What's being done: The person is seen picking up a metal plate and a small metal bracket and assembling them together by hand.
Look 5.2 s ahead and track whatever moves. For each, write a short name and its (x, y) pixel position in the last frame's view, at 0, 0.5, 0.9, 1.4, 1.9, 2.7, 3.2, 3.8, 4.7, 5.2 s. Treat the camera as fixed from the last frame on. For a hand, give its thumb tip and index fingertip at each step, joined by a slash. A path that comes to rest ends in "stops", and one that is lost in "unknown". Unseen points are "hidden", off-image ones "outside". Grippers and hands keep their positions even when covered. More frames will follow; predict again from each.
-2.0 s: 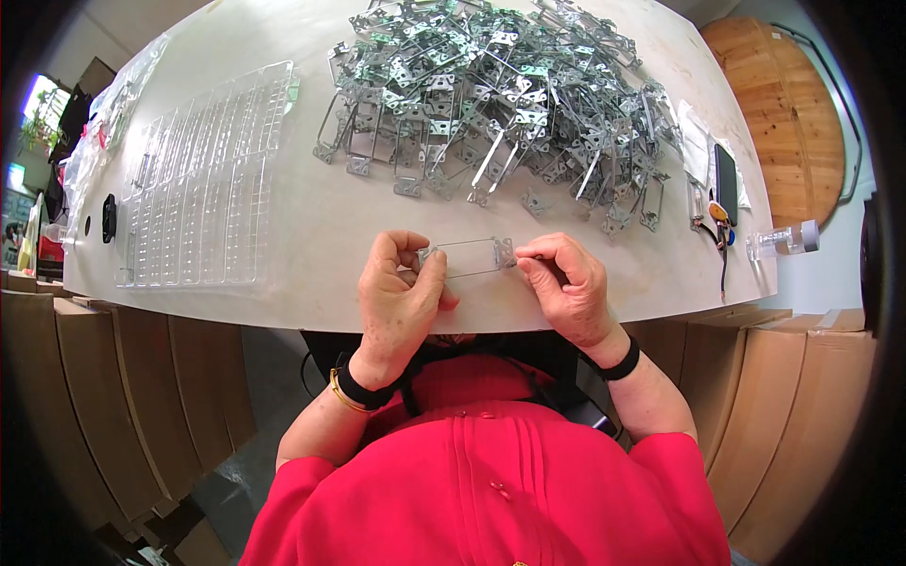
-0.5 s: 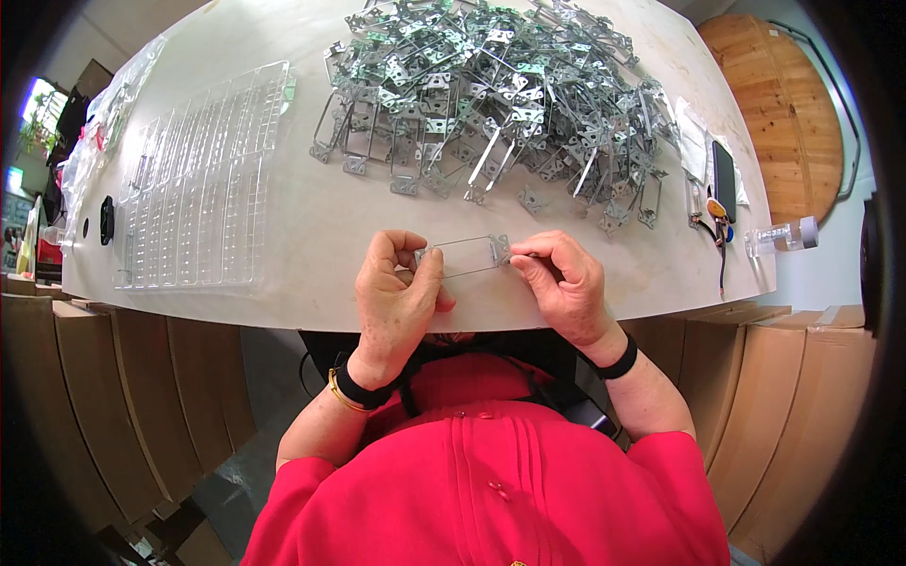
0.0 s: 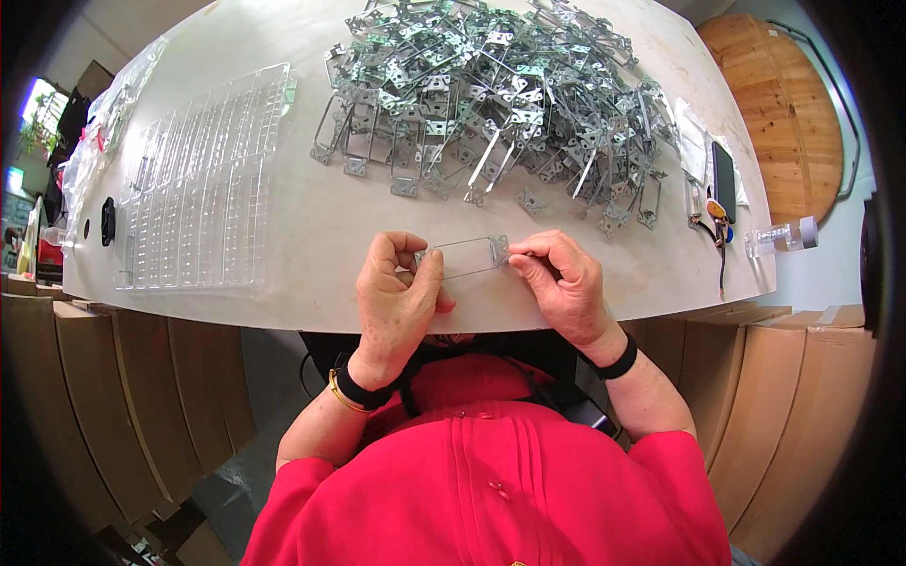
metal frame bracket: (462, 258) (460, 257) (460, 258) (461, 258) (462, 258) (468, 270) (484, 285) (481, 289) (103, 259) (126, 250)
thin metal hand tool: (529, 255) (526, 254) (528, 255) (526, 258) (532, 251) (534, 244) (538, 246) (541, 241) (540, 238) (550, 236)
right hand: (516, 261)/(517, 249) (514, 261)/(517, 250) (515, 261)/(518, 250) (510, 265)/(520, 255) (521, 257)/(523, 250) (527, 241)/(528, 234) (531, 241)/(530, 233) (537, 239)/(536, 232) (538, 231)/(536, 228) (547, 228)/(547, 226)

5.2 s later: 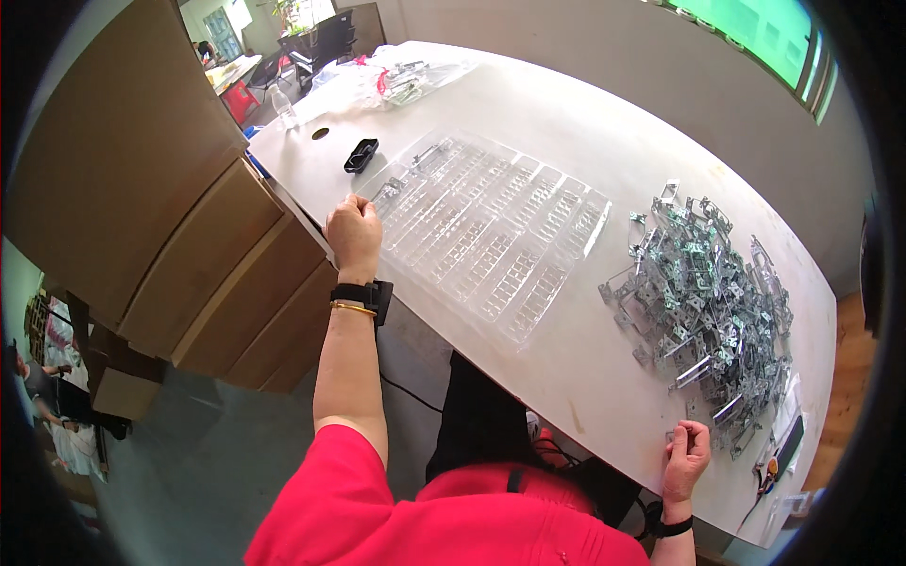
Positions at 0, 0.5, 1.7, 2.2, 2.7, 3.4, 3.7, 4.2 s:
thin metal hand tool: (677, 433) (679, 432) (678, 431) (677, 432) (675, 433) (668, 435) (671, 447) (669, 450)
left hand: (369, 203)/(367, 207) (375, 207)/(372, 210) (359, 221)/(359, 208) (386, 238)/(359, 232) (375, 234)/(354, 225) (583, 355)/(585, 322) (644, 355)/(646, 320) (625, 291)/(612, 261)
right hand: (679, 427)/(680, 425) (681, 427)/(682, 426) (680, 426)/(681, 425) (679, 427)/(679, 426) (677, 428)/(677, 426) (669, 431)/(671, 428) (671, 444)/(671, 440) (667, 447)/(668, 443)

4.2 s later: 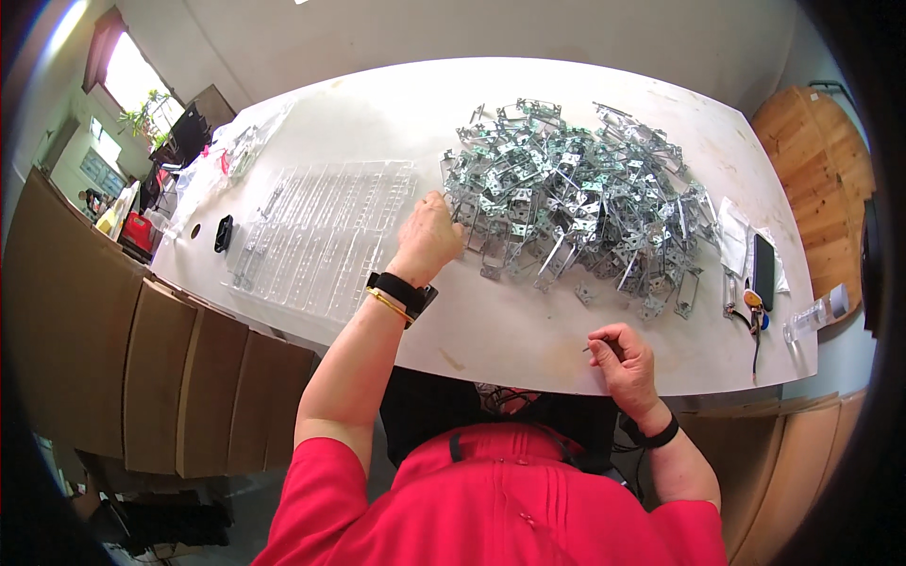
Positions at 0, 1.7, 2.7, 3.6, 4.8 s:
metal frame bracket: (447, 216) (442, 214) (472, 251) (529, 300) (518, 315)
left hand: (459, 225)/(436, 206) (451, 226)/(433, 217) (481, 269)/(463, 251) (528, 304)/(522, 287) (510, 310)/(506, 304)

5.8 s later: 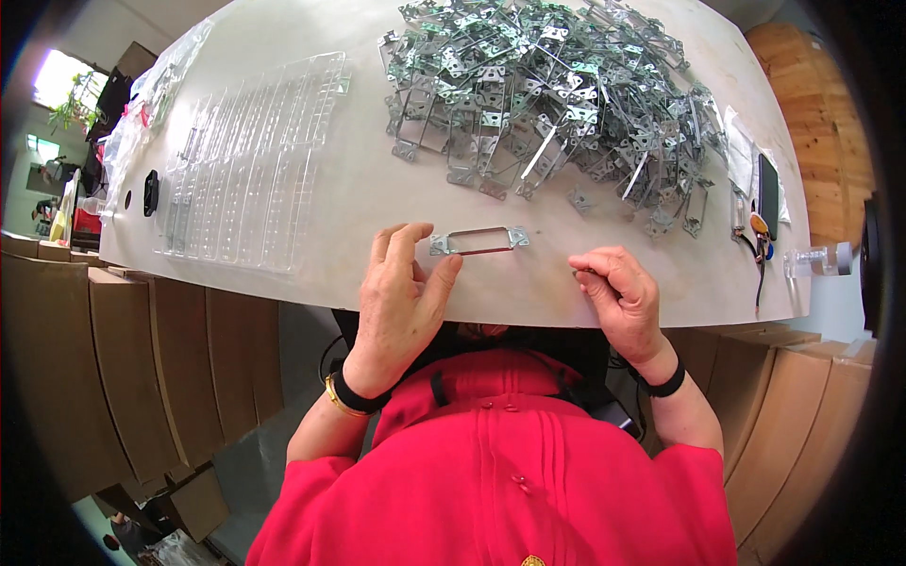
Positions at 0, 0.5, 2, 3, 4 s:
metal frame bracket: (478, 242) (485, 251) (513, 274) (512, 274) (507, 266)
left hand: (453, 260)/(430, 233) (454, 258)/(450, 231) (489, 294)/(493, 255) (490, 292)/(493, 252) (484, 287)/(483, 248)
right hand: (583, 274)/(578, 261) (576, 282)/(583, 268) (567, 264)/(568, 251) (565, 264)/(567, 254) (575, 264)/(572, 253)

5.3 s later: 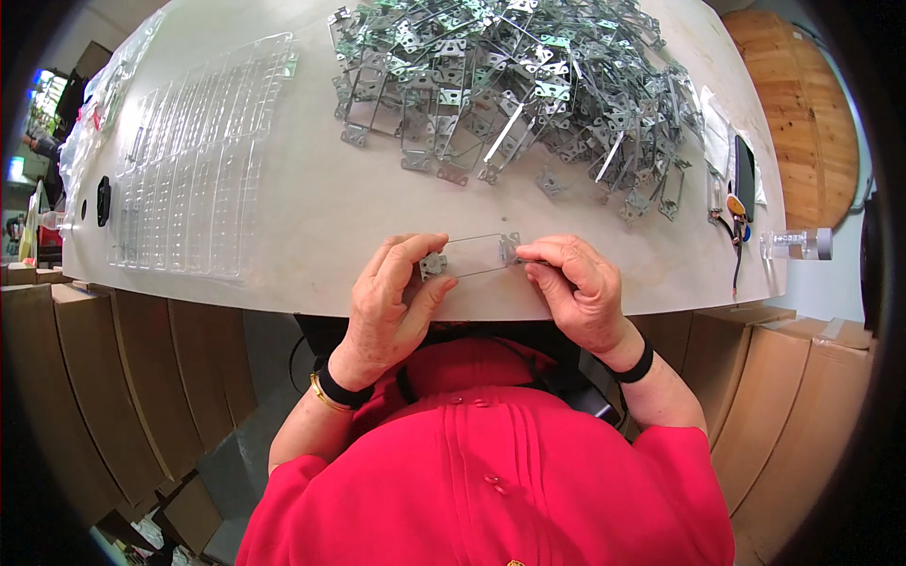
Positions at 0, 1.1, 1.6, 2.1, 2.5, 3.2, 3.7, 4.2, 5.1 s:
metal frame bracket: (471, 256) (471, 255) (472, 257) (473, 259) (478, 256) (471, 254) (482, 255) (481, 251) (492, 259)
right hand: (531, 267)/(528, 252) (528, 267)/(533, 253) (524, 267)/(532, 255) (547, 250)/(551, 245) (535, 252)/(541, 249) (518, 275)/(530, 267) (524, 263)/(524, 250) (527, 262)/(521, 243) (536, 251)/(537, 237)

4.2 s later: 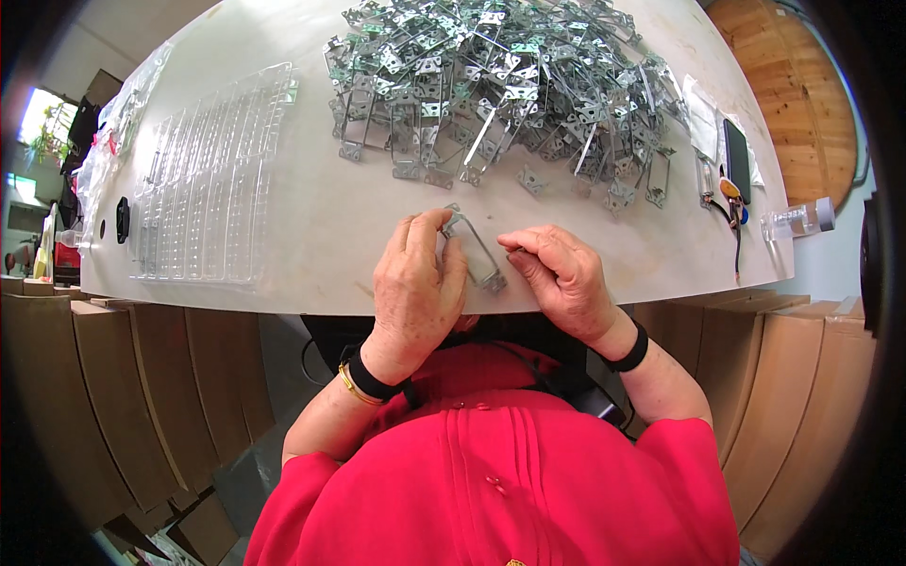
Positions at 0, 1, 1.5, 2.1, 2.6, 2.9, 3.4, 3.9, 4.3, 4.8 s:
thin metal hand tool: (518, 249) (530, 240) (538, 233) (536, 241) (529, 244) stops
left hand: (451, 241)/(444, 213) (492, 286)/(466, 233) (456, 265)/(465, 239) (459, 249)/(465, 236) stops
right hand: (516, 259)/(507, 239) (524, 247)/(523, 233) (532, 242)/(537, 228) (532, 246)/(529, 227) (531, 252)/(523, 233) (528, 251)/(531, 234) (526, 250)/(529, 239) stops

